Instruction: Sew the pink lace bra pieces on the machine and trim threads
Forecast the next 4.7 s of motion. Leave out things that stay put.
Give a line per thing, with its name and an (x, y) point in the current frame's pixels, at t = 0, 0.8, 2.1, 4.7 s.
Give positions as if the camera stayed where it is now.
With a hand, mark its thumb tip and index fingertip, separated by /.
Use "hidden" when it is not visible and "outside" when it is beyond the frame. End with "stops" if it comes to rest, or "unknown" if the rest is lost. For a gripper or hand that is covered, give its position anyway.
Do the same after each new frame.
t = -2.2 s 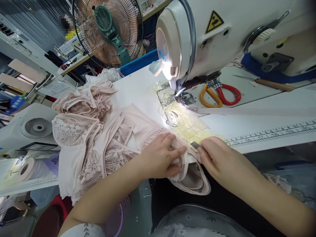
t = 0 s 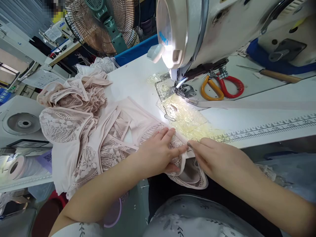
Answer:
pink lace bra: (172, 153) (169, 154) (176, 165) (164, 182)
small flat grey metal blade: hidden (196, 141) hidden (265, 103)
left hand: (179, 171)/(187, 146) (180, 173)/(186, 149) (169, 132)/(157, 120) (153, 184)/(148, 152)
right hand: (197, 150)/(193, 152) (202, 145)/(191, 139) (187, 143)/(195, 149) (222, 215)/(218, 217)

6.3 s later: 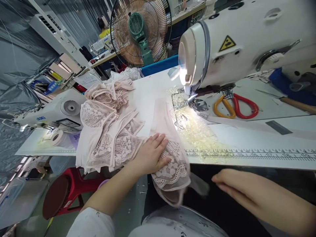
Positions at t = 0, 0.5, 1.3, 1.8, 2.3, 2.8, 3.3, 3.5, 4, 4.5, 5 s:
pink lace bra: (170, 161) (170, 162) (174, 161) (173, 162) (177, 164) (176, 165) (178, 166) (178, 165) (178, 163) (176, 170) (174, 167)
left hand: (171, 159)/(168, 140) (169, 162)/(169, 145) (174, 163)/(173, 148) (183, 142)/(182, 131) (186, 140)/(176, 124) (187, 140)/(177, 124) (189, 142)/(178, 125) (189, 144)/(179, 122) (187, 143)/(173, 124) (186, 128)/(195, 113) (190, 131)/(189, 131)
right hand: (219, 181)/(216, 184) (189, 138)/(182, 141) (198, 148)/(205, 154) (190, 135)/(193, 140) (235, 146)/(237, 151) (214, 121)/(210, 122) (205, 133)/(204, 125) (194, 131)/(203, 137) (228, 125)/(225, 129) (205, 126)/(202, 123) (204, 129)/(204, 130)

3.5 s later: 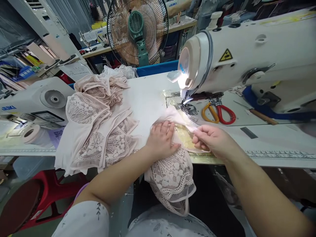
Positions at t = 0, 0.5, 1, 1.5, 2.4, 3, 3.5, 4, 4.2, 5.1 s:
pink lace bra: (171, 165) (171, 163) (169, 169) (167, 166) (166, 166) (163, 170) (162, 171) (160, 173) stops
small flat grey metal blade: (249, 132) (249, 132) (249, 132) (249, 132) (249, 132) (249, 132) (249, 131) (209, 130) (174, 135) (170, 135)
left hand: (181, 144)/(172, 124) (180, 144)/(166, 126) (179, 129)/(187, 116) (183, 132)/(183, 132) (180, 130)/(174, 133) (168, 136)/(171, 141) (169, 144)/(173, 140) (169, 149)/(172, 139) (168, 150)/(172, 140) (169, 150)/(171, 142)
right hand: (188, 132)/(195, 138) (217, 129)/(214, 132) (197, 128)/(193, 125) (195, 131)/(194, 133) (186, 129)/(187, 136) (242, 131)/(244, 133) (245, 134)/(252, 134) (211, 132)/(212, 133) (177, 136)/(176, 141) (174, 135)/(178, 144)

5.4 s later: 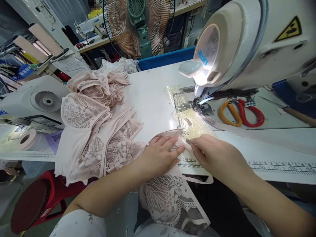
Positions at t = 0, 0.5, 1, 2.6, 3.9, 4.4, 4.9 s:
pink lace bra: (168, 188) (170, 186) (175, 193) (174, 174) (182, 174) (183, 172) (195, 172)
small flat grey metal blade: (189, 142) hidden hidden outside hidden hidden hidden
left hand: (179, 158)/(183, 146) (179, 160)/(179, 144) (182, 160)/(181, 144) (178, 137)/(169, 120) (184, 181)/(180, 156) (184, 182)/(179, 153) (182, 156)/(184, 143)
right hand: (196, 143)/(197, 150) (192, 145)/(198, 153) (232, 149)/(237, 159) (273, 154)/(272, 150) unknown

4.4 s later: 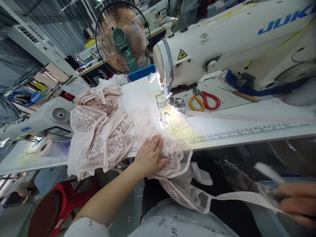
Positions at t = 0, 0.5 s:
pink lace bra: (167, 153) (175, 150)
left hand: (168, 160)/(163, 139) (164, 140)/(165, 131)

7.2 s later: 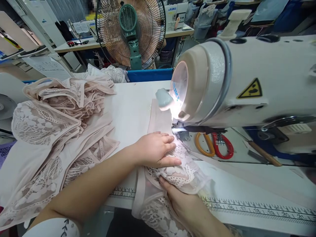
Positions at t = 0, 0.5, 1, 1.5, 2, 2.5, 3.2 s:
pink lace bra: (170, 172) (168, 170) (168, 169) (160, 164) (151, 168) stops
left hand: (180, 165)/(174, 148) (176, 161)/(173, 142) (174, 155)/(172, 137) (174, 147)/(168, 136) (158, 161)/(156, 141) (172, 171)/(177, 156) (170, 173)/(178, 163)

